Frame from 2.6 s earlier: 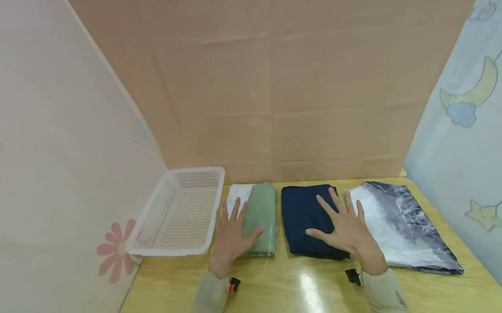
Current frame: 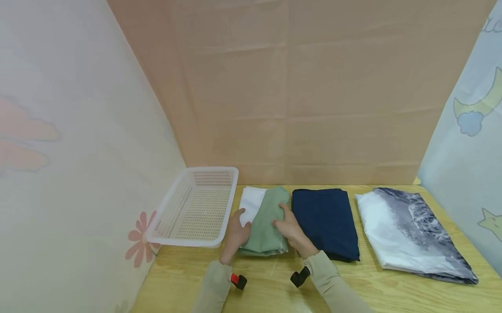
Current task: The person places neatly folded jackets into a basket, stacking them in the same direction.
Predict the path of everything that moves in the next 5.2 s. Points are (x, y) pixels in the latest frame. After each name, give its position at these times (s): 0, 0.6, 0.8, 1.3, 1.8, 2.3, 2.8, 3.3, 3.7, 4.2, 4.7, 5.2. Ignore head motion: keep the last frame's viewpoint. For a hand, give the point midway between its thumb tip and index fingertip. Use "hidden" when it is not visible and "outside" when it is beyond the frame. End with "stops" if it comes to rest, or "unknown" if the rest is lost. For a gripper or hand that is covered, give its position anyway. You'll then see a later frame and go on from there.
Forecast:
folded green and white jacket: (264, 220) (267, 213) (267, 208) (256, 198) (235, 195) (218, 194) (203, 196) (199, 201) (198, 204) (198, 206) stops
left hand: (249, 217) (252, 209) (251, 205) (240, 196) (219, 193) (200, 192) (183, 193) (179, 198) (180, 203) stops
right hand: (280, 214) (284, 207) (282, 203) (273, 194) (252, 187) (234, 188) (221, 190) (218, 196) (217, 200) (216, 201) stops

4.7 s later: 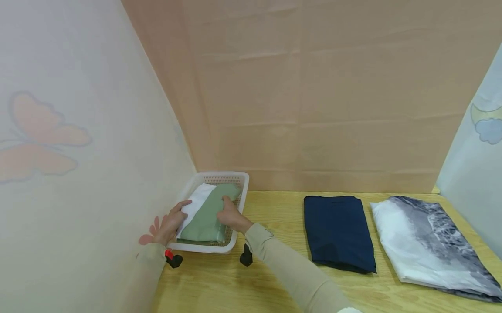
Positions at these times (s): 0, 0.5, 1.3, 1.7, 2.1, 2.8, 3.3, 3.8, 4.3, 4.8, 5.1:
left hand: (190, 211) (191, 209) (195, 206) (200, 205) (208, 202) (225, 199) (235, 196) (247, 198) (262, 203) (281, 211) (291, 215)
right hand: (224, 208) (222, 208) (222, 204) (224, 204) (234, 200) (259, 198) (289, 197) (314, 201) (336, 205) (354, 213) (363, 219)

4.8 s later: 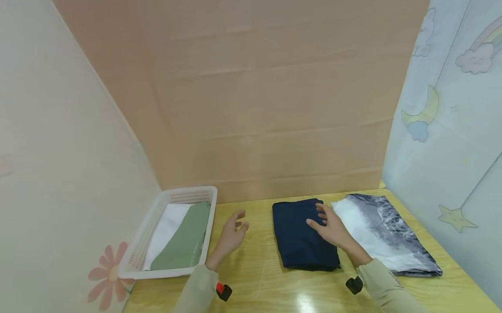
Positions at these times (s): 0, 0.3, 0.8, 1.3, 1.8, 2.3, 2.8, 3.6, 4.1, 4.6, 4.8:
folded navy jacket: (304, 234) (304, 234) (304, 234) (304, 234) (304, 237) (302, 238) (303, 238) (301, 238) (296, 236) (283, 233) (279, 233)
left hand: (251, 221) (261, 223) (275, 230) (283, 232) (284, 234) (285, 234) (285, 233) (284, 231) (283, 231) (270, 229) (265, 227)
right hand: (318, 214) (326, 219) (331, 226) (333, 228) (329, 231) (327, 234) (327, 233) (321, 233) (317, 230) (305, 225) (300, 223)

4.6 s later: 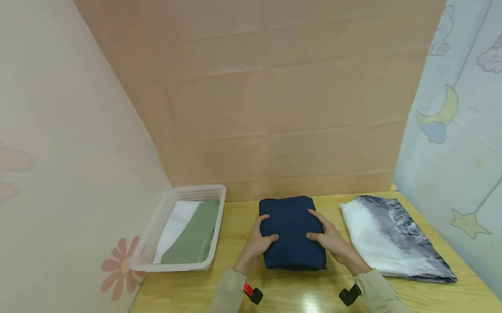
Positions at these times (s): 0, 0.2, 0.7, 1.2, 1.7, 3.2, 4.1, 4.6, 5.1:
folded navy jacket: (291, 232) (287, 231) (273, 226) (258, 223) (239, 222) (200, 209) (182, 207) (179, 207) (182, 213)
left hand: (278, 228) (273, 226) (259, 222) (243, 217) (223, 214) (181, 202) (162, 201) (160, 203) (164, 210)
right hand: (312, 225) (308, 223) (295, 215) (281, 211) (263, 209) (225, 195) (205, 194) (202, 198) (205, 207)

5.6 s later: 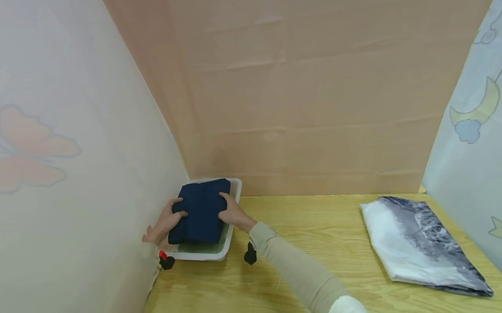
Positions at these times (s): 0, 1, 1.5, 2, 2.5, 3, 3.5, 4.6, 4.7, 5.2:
folded navy jacket: (200, 212) (200, 221) stops
left hand: (185, 207) (186, 216) (186, 216) (186, 209) (193, 205) (199, 205) (213, 201) (260, 204) (264, 204) (284, 207)
right hand: (223, 206) (217, 214) (217, 211) (220, 204) (225, 201) (235, 198) (259, 197) (324, 194) (329, 193) (354, 196)

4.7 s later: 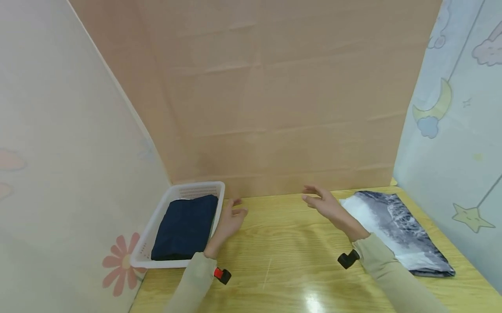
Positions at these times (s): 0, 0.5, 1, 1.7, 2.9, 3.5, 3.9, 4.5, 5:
folded white and gray patterned jacket: (392, 234) (392, 234) (392, 234) (392, 234) (392, 234) (388, 238) (386, 241) stops
left hand: (247, 205) (266, 207) (289, 209) (315, 214) (360, 229) (360, 234) stops
right hand: (308, 191) (332, 192) (363, 193) (390, 199) (425, 220) (421, 226) (419, 227) (417, 229) (417, 224)

